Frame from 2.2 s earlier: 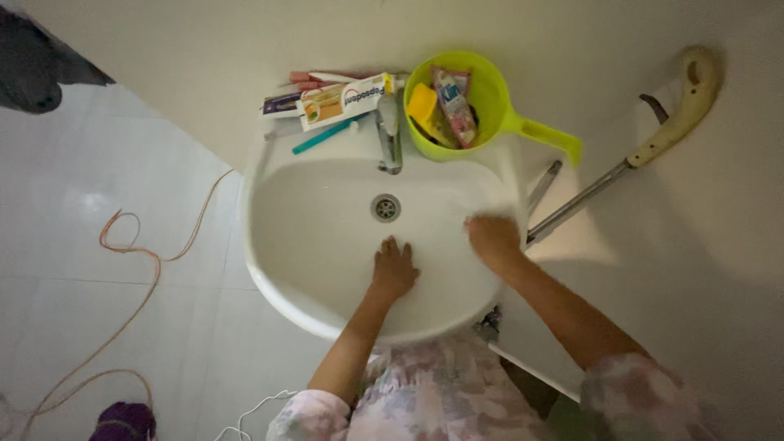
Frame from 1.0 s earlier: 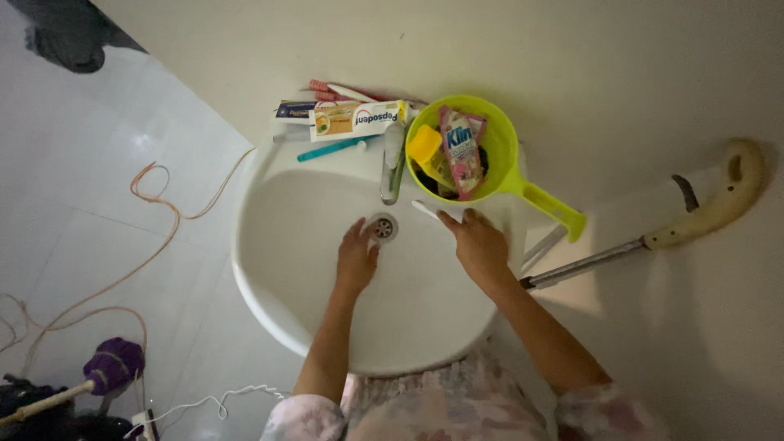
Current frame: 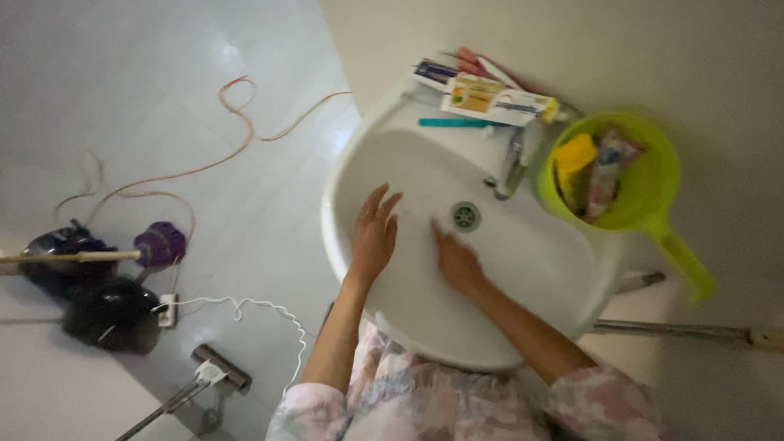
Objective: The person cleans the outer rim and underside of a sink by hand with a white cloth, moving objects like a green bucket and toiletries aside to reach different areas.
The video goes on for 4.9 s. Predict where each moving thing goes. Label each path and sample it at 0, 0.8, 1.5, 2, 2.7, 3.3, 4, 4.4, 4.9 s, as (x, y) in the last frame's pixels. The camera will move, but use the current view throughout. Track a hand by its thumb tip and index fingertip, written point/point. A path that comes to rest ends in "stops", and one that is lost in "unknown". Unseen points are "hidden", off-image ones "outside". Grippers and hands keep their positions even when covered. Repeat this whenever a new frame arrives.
white and red cleaning toothbrush: (431, 225) (388, 285) (397, 286) (410, 312) (381, 253) (357, 180) (347, 203) (416, 306) (425, 350)
left hand: (393, 219)/(396, 195) (346, 174)/(340, 142) (365, 190)/(371, 162) (369, 192)/(377, 174) (351, 174)/(358, 157) (324, 182)/(280, 145) (314, 183)/(282, 156) (376, 250)/(381, 244) (400, 282)/(405, 274)
right hand: (440, 254)/(434, 226) (411, 287)/(410, 261) (404, 295)/(389, 280) (417, 303)/(407, 302) (385, 254)/(373, 242) (379, 181)/(367, 158) (357, 220)/(350, 195) (414, 326)/(421, 299) (410, 360)/(429, 349)

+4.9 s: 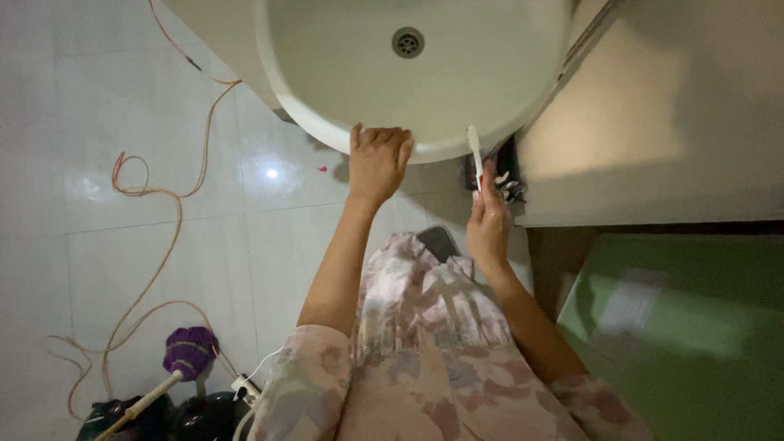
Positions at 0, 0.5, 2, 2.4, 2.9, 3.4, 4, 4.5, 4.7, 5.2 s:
white and red cleaning toothbrush: (479, 172) (479, 194) (511, 158) (417, 163) (369, 117) (311, 112) (315, 167) (325, 190) (347, 216) (312, 175)
left hand: (409, 142)/(406, 136) (439, 163)/(438, 139) (405, 165)/(405, 169) (352, 139)/(378, 134) (321, 127)/(328, 119) (292, 86)/(300, 84) (300, 79)/(307, 83) (301, 77)/(307, 80) (297, 83)/(307, 79) (297, 91)/(298, 76)
right hand: (474, 194)/(481, 166) (482, 215)/(487, 187) (512, 185)/(527, 153) (412, 193)/(425, 170) (363, 147)/(376, 114) (310, 136)/(320, 107) (307, 198)/(321, 173) (306, 211)/(316, 188) (326, 228)/(342, 215) (299, 196)/(325, 182)

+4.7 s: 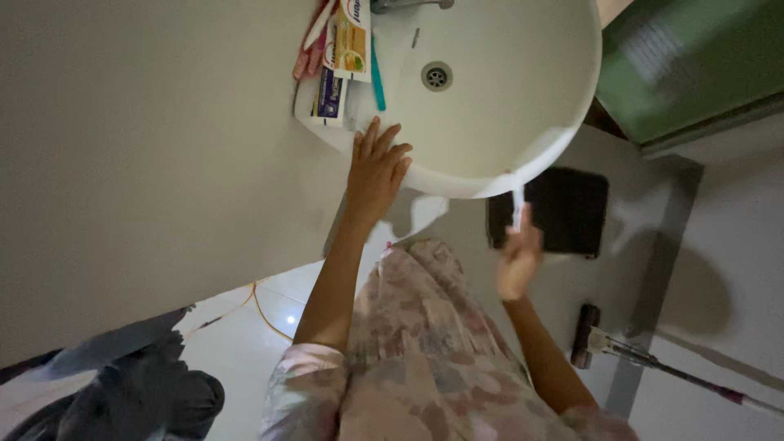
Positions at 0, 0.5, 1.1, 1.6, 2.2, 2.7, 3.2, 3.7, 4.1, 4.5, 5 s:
white and red cleaning toothbrush: (518, 211) (462, 211) (500, 210) (470, 210) (398, 171) (329, 152) (361, 150) (336, 139) (332, 137) (370, 154) (460, 184)
left hand: (410, 160)/(409, 150) (411, 165)/(400, 155) (408, 164)/(397, 155) (401, 165)/(391, 150) (351, 169)/(340, 137) (329, 156)/(284, 124) (307, 144)/(301, 118) (287, 120)/(296, 104) (280, 122)/(291, 94) (338, 132)/(337, 99) (417, 171)/(421, 139)
right hand: (511, 234)/(515, 214) (471, 233)/(477, 205) (485, 228)/(504, 205) (470, 229)/(484, 202) (420, 191)/(404, 160) (364, 173)/(337, 140) (374, 157)/(358, 127) (362, 158)/(339, 124) (350, 152)/(332, 117) (382, 168)/(367, 135) (487, 199)/(466, 169)

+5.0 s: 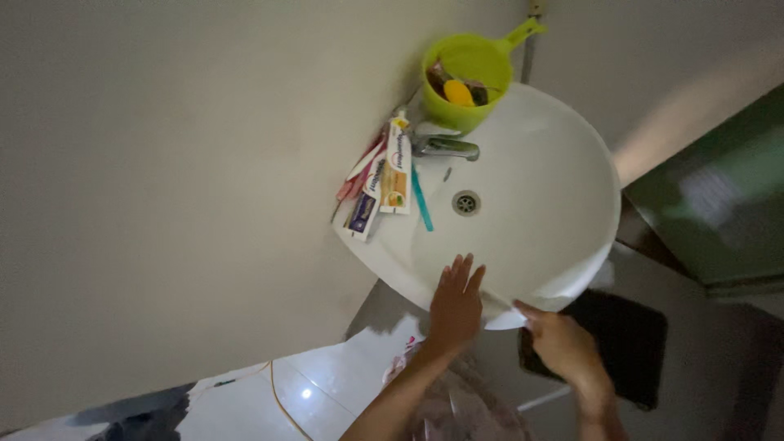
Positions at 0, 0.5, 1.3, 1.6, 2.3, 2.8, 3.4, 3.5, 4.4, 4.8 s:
white and red cleaning toothbrush: (513, 309) (548, 302) (513, 299) (548, 294) (500, 272) (516, 249) (473, 263) (462, 265) (431, 275) (424, 271)
left hand: (474, 292)/(480, 265) (481, 289)/(482, 262) (485, 282)/(480, 257) (471, 283)/(466, 248) (469, 289)/(464, 257) (476, 288)/(472, 256) (458, 289)/(461, 258) (435, 284)/(417, 256) (422, 274)/(393, 259) (420, 273)/(391, 257)
right hand: (540, 327)/(519, 296) (560, 321)/(546, 305) (535, 316)/(529, 310) (560, 315)/(550, 306) (511, 287)/(500, 270) (521, 265)/(515, 245) (471, 275)/(466, 261) (462, 277)/(456, 259) (440, 291)/(436, 271) (439, 290)/(428, 268)

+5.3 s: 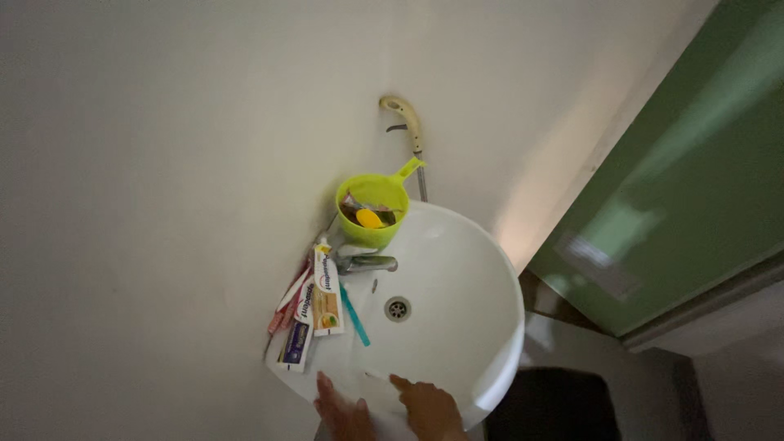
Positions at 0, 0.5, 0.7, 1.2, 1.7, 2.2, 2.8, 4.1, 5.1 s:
white and red cleaning toothbrush: (393, 383) (448, 391) (430, 401) (457, 390) (470, 382) (498, 366) (452, 381) (389, 316) (402, 300)
chrome faucet lever: (358, 250) (358, 250) (358, 250) (358, 250) (358, 250) (358, 250) (358, 250) (332, 276) (342, 274)
left hand: (360, 392)/(327, 376) (409, 387)/(391, 348) (413, 386)/(396, 347) (415, 389)/(401, 352) (417, 388)/(408, 356) (420, 388)/(408, 357) (388, 355)/(385, 333) (351, 307)/(341, 276) (366, 298)/(365, 286)
right hand: (407, 404)/(395, 383) (456, 399)/(446, 389) (449, 409)/(437, 396) (471, 401)/(463, 395) (476, 390)/(470, 386) (510, 380)/(498, 367) (450, 398)/(449, 372) (385, 311)/(381, 308) (394, 294)/(377, 305)

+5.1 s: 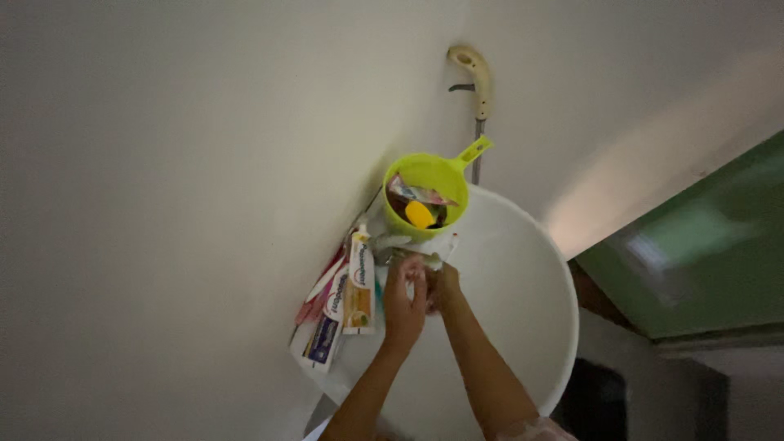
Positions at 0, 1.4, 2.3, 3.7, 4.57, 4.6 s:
white and red cleaning toothbrush: (446, 262) (454, 318) (475, 319) (440, 377) (450, 382) (449, 383)
chrome faucet lever: (392, 241) (407, 234) (414, 233) stops
left hand: (419, 273)/(418, 258) (440, 266)/(415, 235) (437, 353)/(429, 316) (425, 324)/(418, 292) (429, 327)/(425, 310) (429, 327)/(425, 310)
right hand: (437, 255)/(417, 265) (450, 315)/(451, 300) (475, 321)/(469, 315) (451, 382)/(447, 368) (472, 388)/(460, 377) (473, 389)/(458, 374)

